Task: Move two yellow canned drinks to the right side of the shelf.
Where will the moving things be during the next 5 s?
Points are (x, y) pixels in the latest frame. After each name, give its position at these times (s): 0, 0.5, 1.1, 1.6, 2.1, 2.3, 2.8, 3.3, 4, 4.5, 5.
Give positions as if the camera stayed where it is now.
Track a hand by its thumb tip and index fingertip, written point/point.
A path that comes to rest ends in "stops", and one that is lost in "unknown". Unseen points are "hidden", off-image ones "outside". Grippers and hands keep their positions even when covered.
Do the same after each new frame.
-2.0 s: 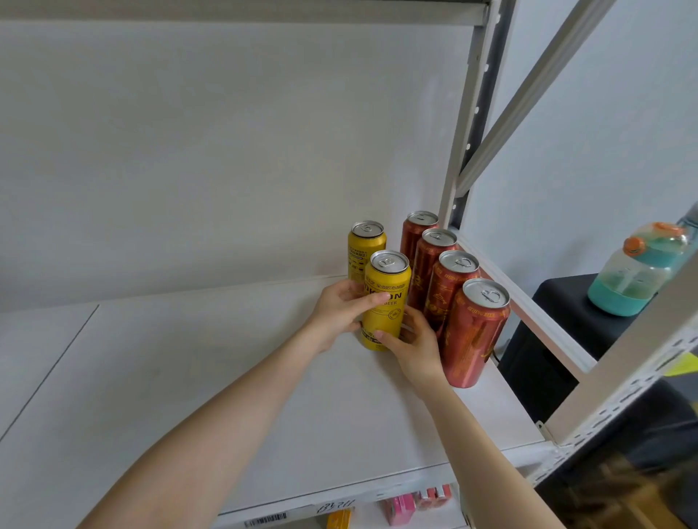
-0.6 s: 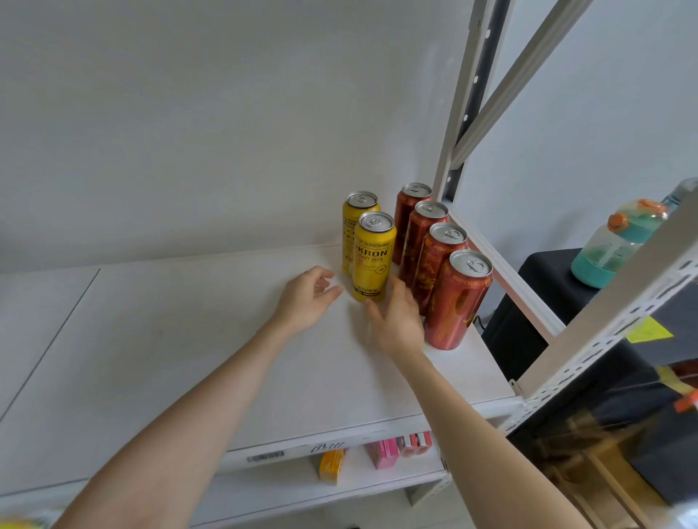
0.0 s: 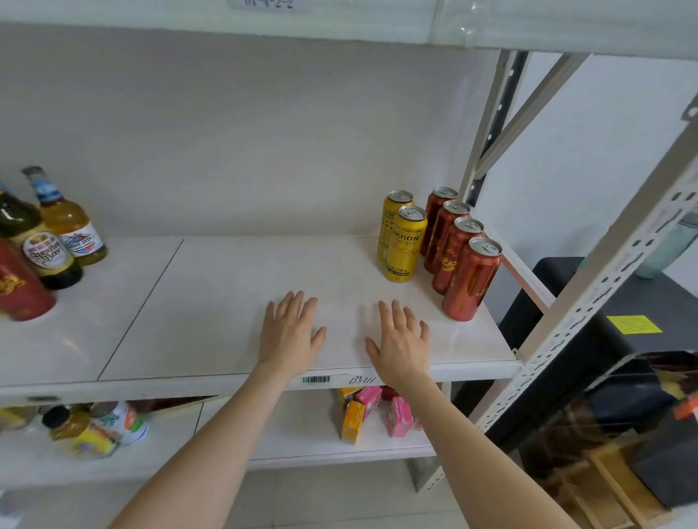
red drink can: (17, 284) (17, 284) (17, 284) (17, 284) (17, 284) (17, 284) (21, 275) (18, 282) outside outside outside
left hand: (319, 331)/(309, 305) (250, 395)/(236, 350) (60, 462)/(46, 407) outside outside outside outside outside outside outside outside
right hand: (368, 334)/(385, 299) (308, 413)/(324, 356) (117, 450)/(147, 380) outside outside outside outside/(36, 274) outside/(21, 278) outside outside outside

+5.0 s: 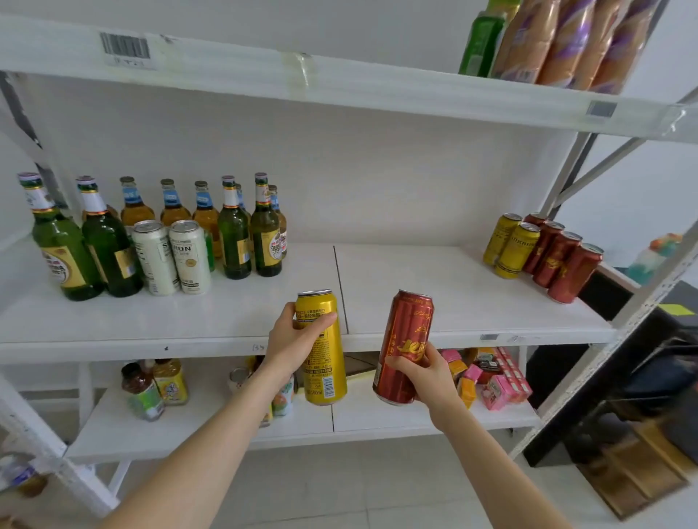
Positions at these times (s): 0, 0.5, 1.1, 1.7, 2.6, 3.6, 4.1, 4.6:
yellow drink can: (321, 347) (413, 325) (522, 304) (563, 281) (551, 268) (532, 263) stops
red drink can: (404, 347) (490, 336) (592, 316) (628, 294) (602, 290) (594, 290) stops
left hand: (334, 312)/(315, 306) (429, 297)/(409, 290) (537, 282)/(511, 276) (574, 267)/(550, 258) (557, 265)/(537, 250) (537, 284)/(516, 266) (536, 282)/(514, 265) (529, 285)/(504, 269)
right hand: (387, 362)/(399, 342) (471, 349)/(481, 334) (574, 326)/(578, 313) (609, 305)/(619, 292) (585, 305)/(595, 288) (583, 312)/(589, 293) (583, 310)/(588, 292) (582, 307)/(596, 291)

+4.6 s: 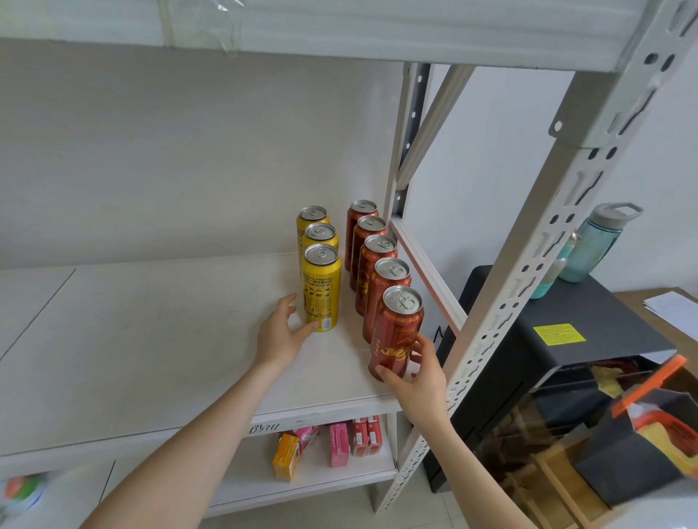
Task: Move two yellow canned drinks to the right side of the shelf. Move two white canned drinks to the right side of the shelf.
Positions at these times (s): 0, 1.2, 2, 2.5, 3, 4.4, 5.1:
left hand: (319, 323)/(294, 296) outside/(192, 465) outside outside outside outside outside
right hand: (376, 365)/(406, 334) outside/(304, 446) outside outside outside outside outside

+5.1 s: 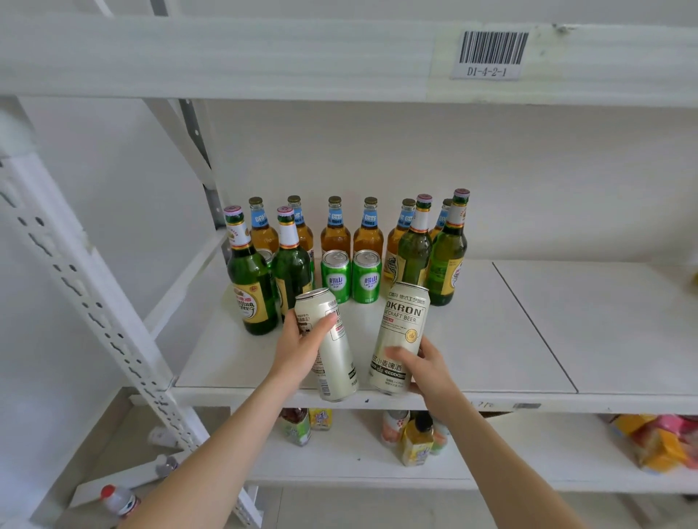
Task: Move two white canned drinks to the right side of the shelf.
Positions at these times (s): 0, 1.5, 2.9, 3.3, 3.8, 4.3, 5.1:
white drink can: (327, 345) (530, 426) outside outside outside outside outside
white drink can: (399, 338) (668, 433) outside outside outside outside outside
left hand: (335, 315)/(318, 300) (551, 385)/(515, 374) outside outside outside/(690, 252) outside/(686, 253) outside/(683, 269)
right hand: (385, 352)/(391, 335) (631, 446)/(628, 418) outside outside outside (692, 278)/(692, 259) outside

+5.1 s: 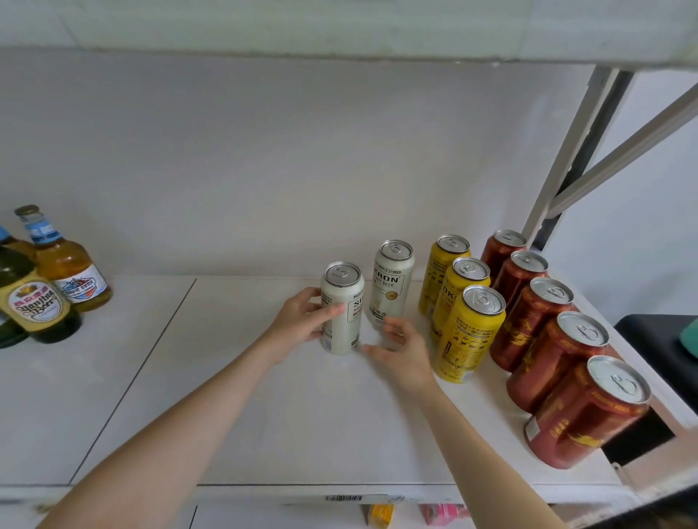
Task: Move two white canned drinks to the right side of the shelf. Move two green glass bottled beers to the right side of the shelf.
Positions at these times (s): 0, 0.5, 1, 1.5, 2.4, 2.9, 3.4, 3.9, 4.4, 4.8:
white drink can: (341, 308) (368, 320) (395, 319) (395, 309) stops
left hand: (344, 307)/(337, 296) (373, 318)/(361, 307) (399, 315)/(386, 310) (400, 305)/(386, 302) (362, 325)/(352, 311) (305, 409)/(302, 364) (237, 525)/(234, 452) outside/(78, 506) outside outside
right hand: (361, 346)/(383, 320) (365, 351)/(381, 325) (389, 349)/(405, 328) (386, 337)/(405, 317) (392, 352)/(412, 332) (377, 433)/(402, 381) (324, 522)/(356, 445) outside/(188, 500) outside outside

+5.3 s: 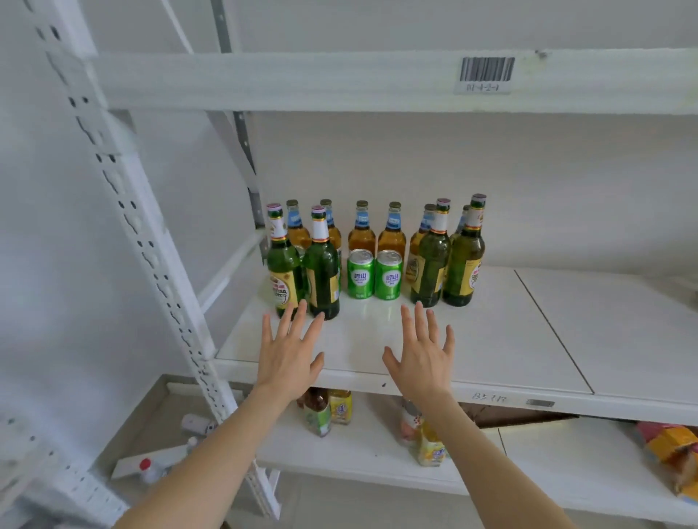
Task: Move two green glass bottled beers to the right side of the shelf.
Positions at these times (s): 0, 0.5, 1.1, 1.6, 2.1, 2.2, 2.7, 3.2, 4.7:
green glass beer bottle: (285, 270) (285, 270) (285, 272) (277, 281) (260, 325) (260, 336) (316, 367) (447, 392) (685, 296)
green glass beer bottle: (322, 272) (322, 272) (322, 270) (328, 282) (335, 318) (342, 328) (415, 361) (567, 391) outside
left hand: (324, 350)/(319, 310) (272, 298)/(259, 265) (292, 246)/(289, 235) (280, 246)/(277, 235) (258, 279)/(261, 274) (258, 285)/(262, 283) (329, 310)/(327, 299) (479, 337)/(464, 329) outside
right hand: (385, 342)/(407, 304) (316, 299)/(345, 266) (306, 284)/(329, 263) (309, 293)/(331, 275) (318, 321)/(337, 307) (323, 334)/(342, 318) (392, 367)/(411, 346) (541, 398)/(555, 373) outside

